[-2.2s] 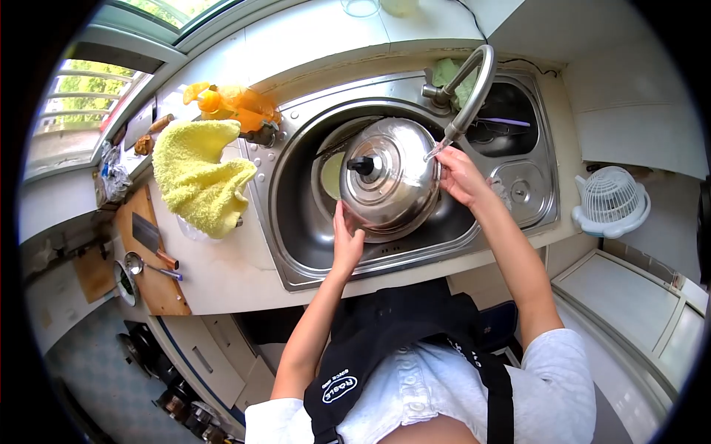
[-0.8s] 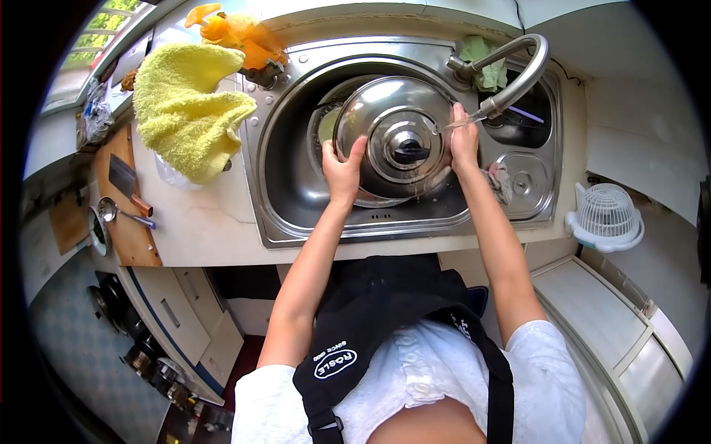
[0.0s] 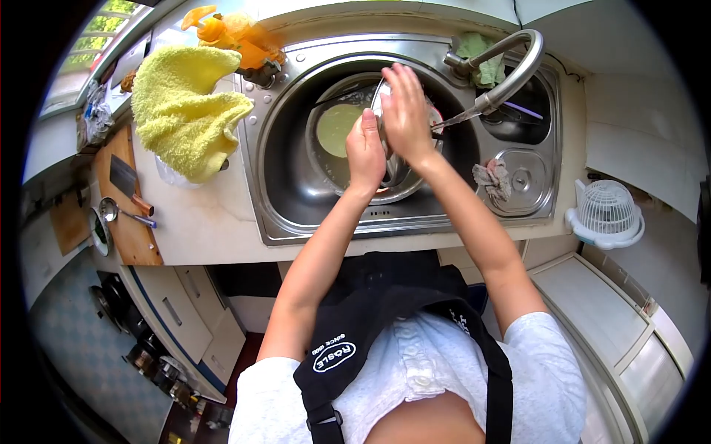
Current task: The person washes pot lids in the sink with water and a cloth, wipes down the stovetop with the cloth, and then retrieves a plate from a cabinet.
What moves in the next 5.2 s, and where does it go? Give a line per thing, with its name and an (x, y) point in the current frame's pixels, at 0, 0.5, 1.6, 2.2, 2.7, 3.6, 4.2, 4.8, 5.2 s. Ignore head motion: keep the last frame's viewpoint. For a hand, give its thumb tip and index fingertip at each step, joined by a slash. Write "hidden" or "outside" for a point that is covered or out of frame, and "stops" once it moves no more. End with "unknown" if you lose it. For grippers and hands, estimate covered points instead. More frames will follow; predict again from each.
steel pot lid with black knob: (384, 128) (395, 121) (408, 148) (367, 134) (354, 183) (406, 193) (393, 220) (187, 344) (138, 364)
curved steel faucet: (533, 51) (533, 51) (533, 51) (534, 47) (515, 49) stops
left hand: (365, 111)/(382, 127) (351, 90)/(373, 99) (349, 132)/(365, 137) (313, 146)/(314, 129) (320, 213)/(328, 203) (333, 231)/(336, 208) (267, 365)/(269, 347) (230, 395)/(228, 388) (217, 392)/(216, 387)
right hand: (384, 98)/(388, 74) (456, 170)/(457, 154) (417, 209)/(430, 197) (448, 50)/(452, 47) (430, 163)/(409, 162) (461, 204)/(456, 199) (427, 226)/(432, 204) (221, 355)/(212, 349) (150, 381)/(151, 384)

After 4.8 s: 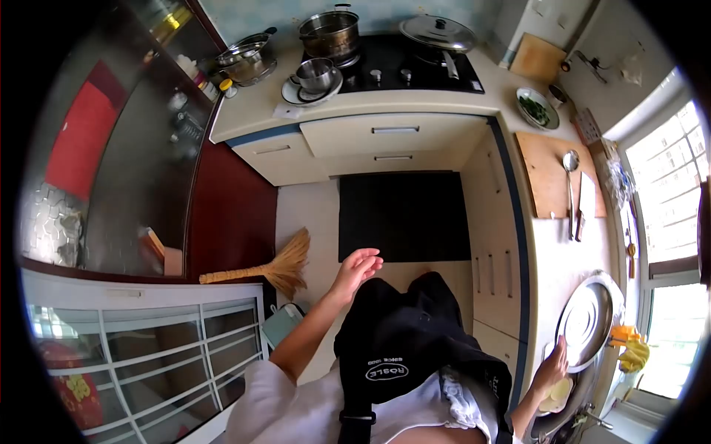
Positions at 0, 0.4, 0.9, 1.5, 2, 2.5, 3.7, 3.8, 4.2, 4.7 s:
steel pot lid with black knob: (584, 324) (426, 63) (330, 22) stops
white plate with steel cup: (312, 84) (312, 84) (312, 84) (312, 86) (258, 91) (241, 103) stops
left hand: (372, 257)/(377, 253) (325, 193)/(329, 191) (299, 113)/(300, 116) (307, 106)/(305, 110) (247, 111)/(250, 113) (234, 124)/(241, 127) (354, 105)/(352, 110) (364, 98)/(361, 102) (432, 45)/(433, 48) (492, 63)/(492, 66)
right hand: (558, 348)/(562, 338) (436, 84)/(426, 79) (333, 28)/(327, 23) (353, 43)/(350, 38) (374, 98)/(374, 96) (384, 137)/(386, 136) (505, 158)/(509, 156) (521, 165)/(525, 163) (538, 166)/(537, 166) (562, 219)/(562, 221)

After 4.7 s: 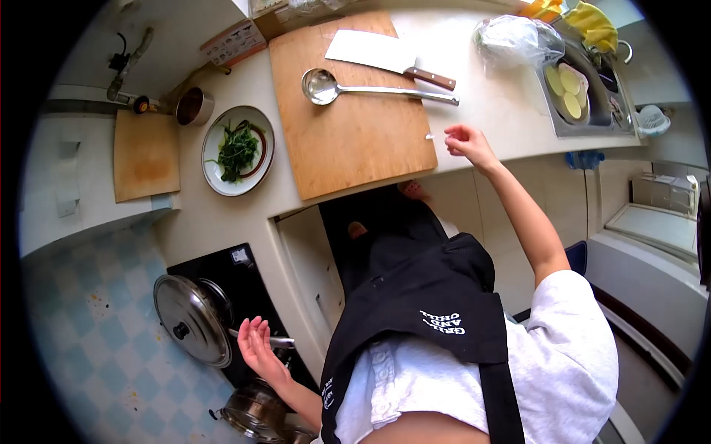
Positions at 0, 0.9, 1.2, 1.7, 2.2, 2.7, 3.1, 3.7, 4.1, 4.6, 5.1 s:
gray-pink dishcloth: hidden (615, 110) (615, 110) (615, 110) (615, 110) (615, 110) (615, 110) (616, 104) (600, 100) (596, 84) (593, 79)
small white scrap: (429, 137) (429, 137) (427, 129) (446, 82) outside hidden hidden hidden hidden hidden hidden
left hand: (251, 333)/(248, 320) (456, 300)/(447, 290) (480, 320)/(469, 315) (472, 269)/(460, 264) (461, 265)/(449, 262) (469, 274)/(457, 270) (534, 232)/(525, 225) (609, 124)/(602, 120) (598, 84)/(597, 87) (592, 72)/(592, 73) (598, 74)/(591, 69)
right hand: (448, 140)/(446, 134) (513, 119)/(509, 110) (435, 138)/(432, 129) (454, 78)/(451, 73) outside (554, 41)/(551, 39) (607, 129)/(605, 128) (619, 106)/(618, 100) (617, 79)/(613, 75) (589, 49)/(584, 47) (586, 67)/(576, 67)

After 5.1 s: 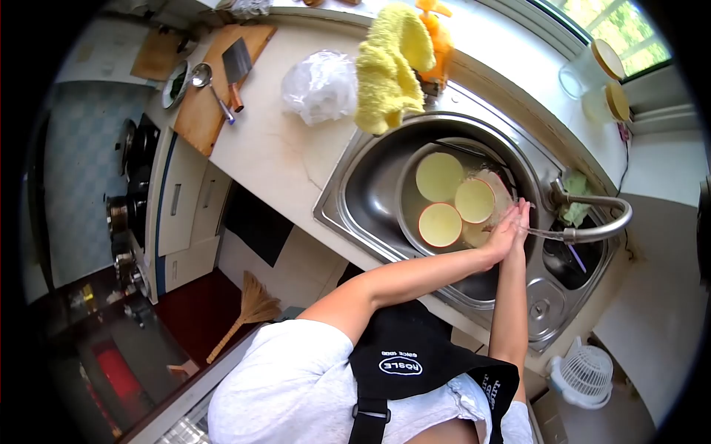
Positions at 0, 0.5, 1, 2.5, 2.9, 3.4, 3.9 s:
gray-pink dishcloth: (518, 225) (504, 216) (494, 219) (495, 215) (495, 215) (509, 220) (503, 215)
left hand: (516, 219)/(519, 207) (506, 197)/(513, 190) (494, 200)/(501, 210) (494, 205)/(508, 214) (496, 207)/(509, 214) (483, 199)/(497, 214) (496, 196)/(504, 209)
right hand: (527, 202)/(520, 196) (512, 223)/(509, 220) (501, 201)/(500, 206) (506, 227)/(505, 216) (482, 233)/(497, 213) (546, 217)/(536, 210) (503, 209)/(507, 211)

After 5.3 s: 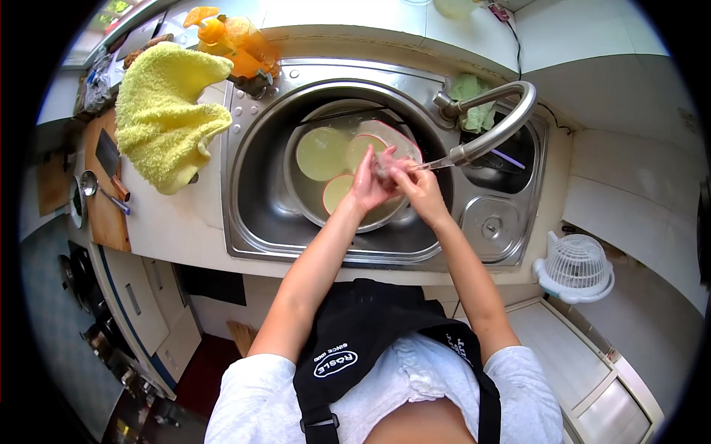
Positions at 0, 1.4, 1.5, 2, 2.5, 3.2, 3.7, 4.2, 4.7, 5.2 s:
gray-pink dishcloth: (389, 170) (409, 173) (404, 174) (381, 187) (332, 226) (334, 225) (329, 233) (337, 225) (281, 276) (181, 362)
green cloth: (472, 103) (472, 103) (472, 103) (472, 103) (473, 102) (584, 224) (562, 174) (563, 164) stops
curved steel faucet: (526, 99) (495, 114) (511, 104) stops
left hand: (374, 147)/(397, 147) (359, 212)/(351, 188) (351, 225)/(346, 206) (343, 232)/(343, 213) (324, 219)/(326, 207) (329, 216)/(330, 208) (321, 222)/(321, 215) (331, 215)/(330, 208) (277, 289)/(274, 263) (184, 362)/(184, 357)
right hand: (394, 173)/(390, 170) (415, 141)/(401, 159) (415, 139)/(408, 166) (377, 157)/(379, 180) (465, 138)/(479, 117) (616, 230)/(613, 223) (549, 172)/(559, 163) (556, 177)/(567, 175) (289, 287)/(278, 258) (168, 361)/(170, 354)

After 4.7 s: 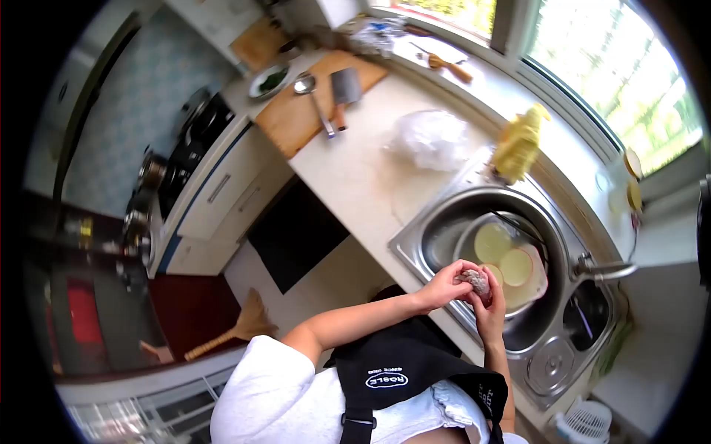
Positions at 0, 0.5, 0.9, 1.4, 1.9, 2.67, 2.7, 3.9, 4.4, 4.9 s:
gray-pink dishcloth: (475, 282) (278, 266) (255, 207) (219, 140) (216, 122) (199, 141) (200, 141) (175, 188) (182, 166) (170, 194)
left hand: (472, 287)/(481, 271) (274, 269)/(277, 266) (223, 244)/(228, 241) (254, 326)/(255, 326) (196, 270)/(198, 271) (194, 262)/(197, 263) (194, 263)/(197, 265) (178, 276)/(182, 277) (182, 272)/(186, 273) (185, 280)/(190, 281)
right hand: (469, 293)/(482, 271) (277, 251)/(282, 250) (261, 186)/(256, 193) (219, 128)/(222, 129) (213, 132)/(211, 124) (196, 149)/(198, 143) (197, 149)/(200, 144) (175, 200)/(171, 191) (180, 173)/(181, 166) (165, 214)/(165, 198)

